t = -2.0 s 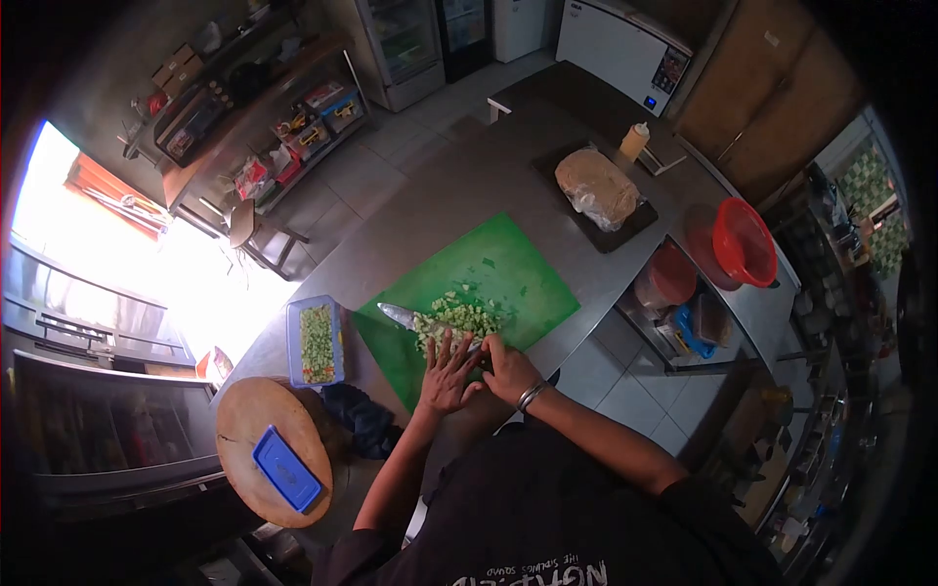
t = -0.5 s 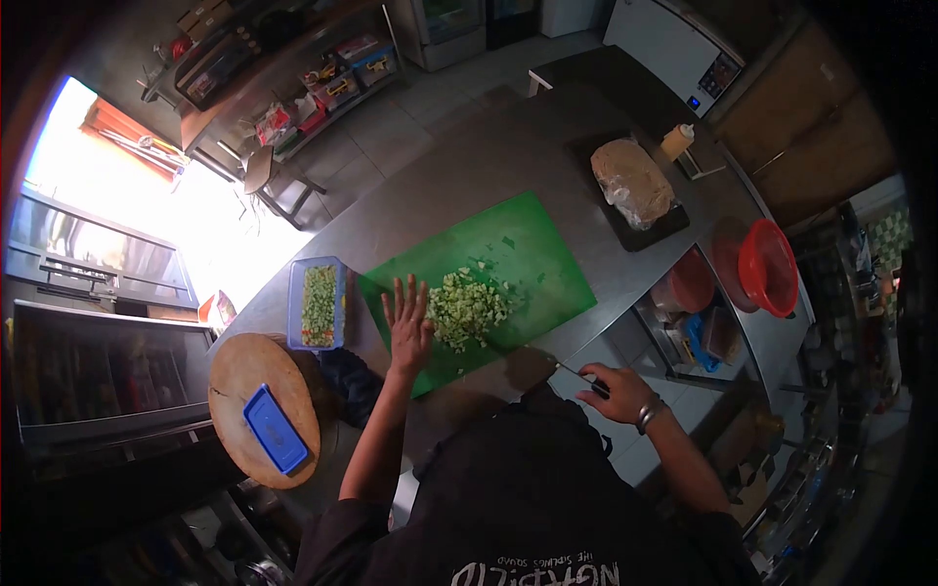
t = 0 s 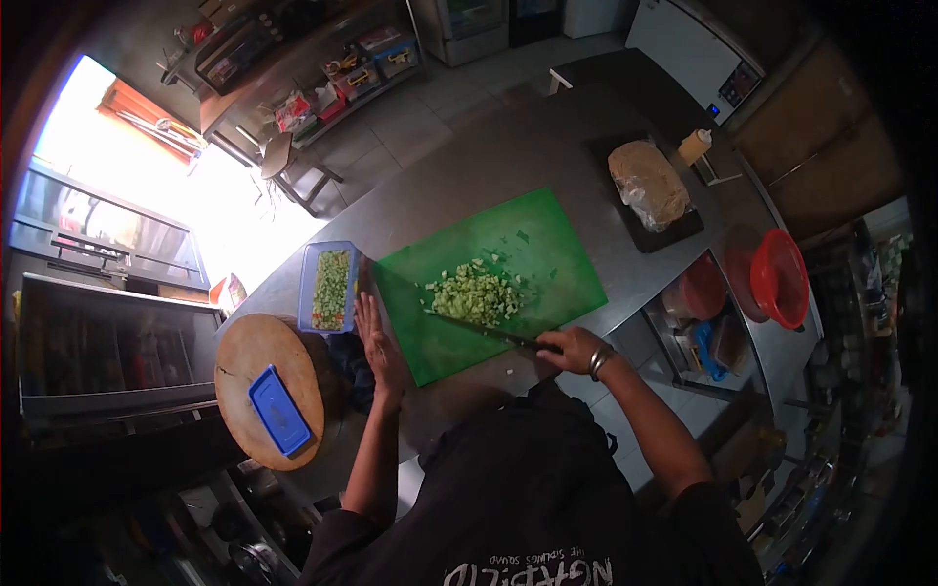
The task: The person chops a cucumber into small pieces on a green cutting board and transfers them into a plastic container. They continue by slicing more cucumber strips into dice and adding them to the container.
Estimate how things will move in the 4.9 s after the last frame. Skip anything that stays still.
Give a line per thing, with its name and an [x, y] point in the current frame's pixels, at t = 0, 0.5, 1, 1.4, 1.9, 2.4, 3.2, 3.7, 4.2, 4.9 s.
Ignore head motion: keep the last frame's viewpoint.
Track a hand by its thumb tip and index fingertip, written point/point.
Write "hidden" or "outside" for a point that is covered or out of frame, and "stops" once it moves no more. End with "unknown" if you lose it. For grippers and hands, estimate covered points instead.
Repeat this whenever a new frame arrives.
large chef's knife: [494, 334] [488, 289] [562, 305] [544, 304] [546, 314] [493, 332] [413, 337] [408, 344] [546, 288] [548, 281]
left hand: [380, 330]/[375, 290] [511, 348]/[506, 302] [488, 363]/[496, 347] [510, 384]/[516, 373] [436, 327]/[437, 319] [495, 304]/[471, 273] [393, 278]/[384, 260] [330, 269]/[327, 268] [329, 262]/[323, 270] [327, 270]/[321, 263]
right hand: [539, 354]/[539, 340] [521, 313]/[515, 326] [576, 346]/[577, 349] [564, 339]/[572, 330] [559, 352]/[559, 352] [503, 367]/[506, 372] [423, 360]/[427, 356] [436, 378]/[440, 374] [571, 332]/[579, 327] [567, 321]/[574, 320]

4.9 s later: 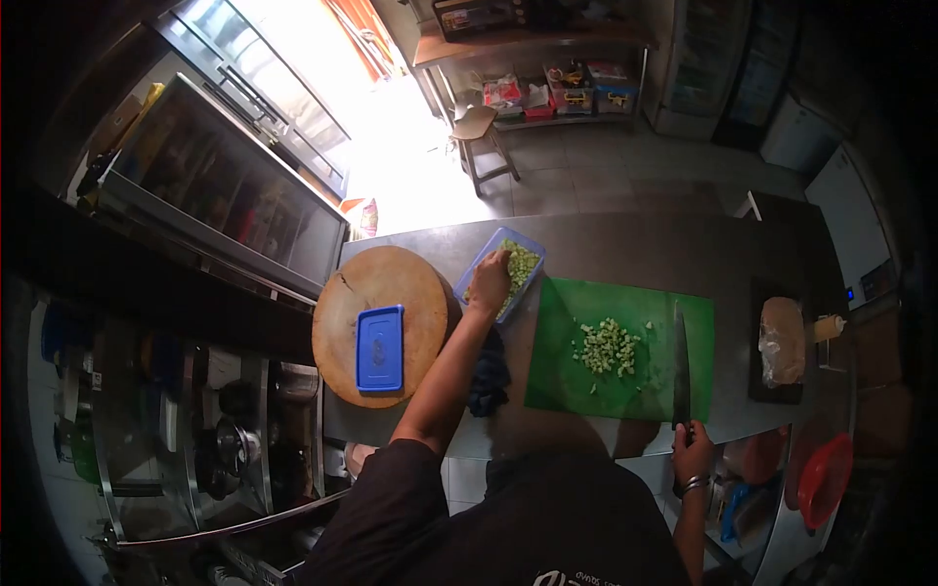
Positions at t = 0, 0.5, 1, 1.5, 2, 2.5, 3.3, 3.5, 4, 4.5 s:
large chef's knife: [682, 381] [681, 380] [667, 368] [644, 393] [635, 395] [598, 387] [543, 339] [624, 353] [601, 383] [611, 395]
pile of diced cucumber: [607, 349] [607, 349] [607, 349] [607, 351] [609, 356] [610, 349] [512, 266] [510, 273] stops
left hand: [511, 260]/[508, 250] [543, 319]/[550, 304] [533, 313]/[533, 307] [598, 396]/[595, 354] [617, 376]/[620, 315] [622, 348]/[621, 327] [512, 248]/[506, 241] [512, 253]/[509, 250] [525, 256]/[514, 263] [599, 356]/[593, 331]
right hand: [679, 422]/[681, 424] [681, 421]/[687, 419] [677, 406]/[681, 399] [654, 438]/[655, 437] [625, 435]/[624, 446] [591, 415]/[594, 415] [551, 370]/[551, 376] [628, 396]/[636, 389] [627, 423]/[631, 414] [613, 431]/[610, 437]

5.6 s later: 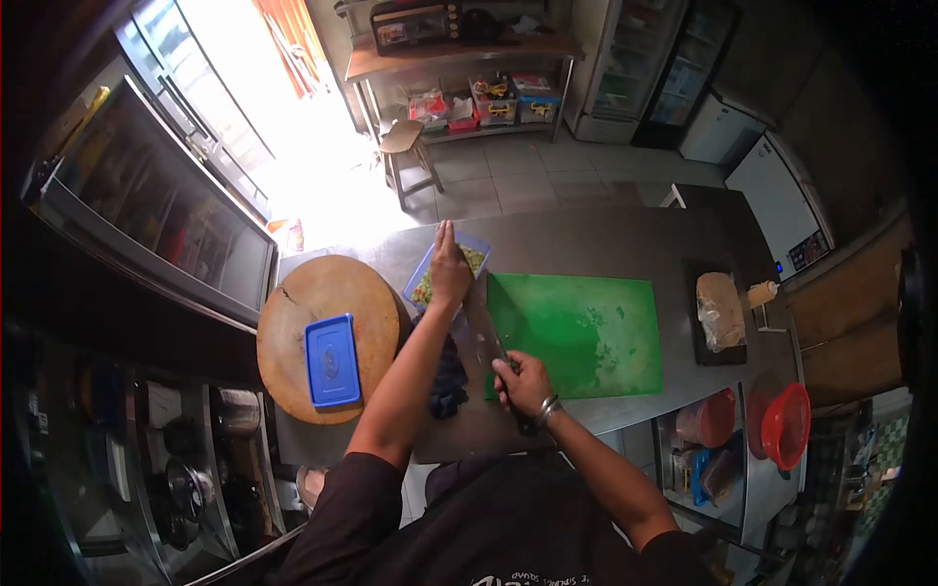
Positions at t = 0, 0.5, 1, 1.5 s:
large chef's knife: [485, 334] [497, 301] [526, 305] [570, 323]
left hand: [458, 248]/[447, 217] [437, 239]/[430, 259] [449, 260]/[445, 258] [509, 341]/[509, 338]
right hand: [498, 358]/[497, 367] [519, 355]/[526, 332] [543, 356]/[553, 330] [576, 370]/[586, 351]

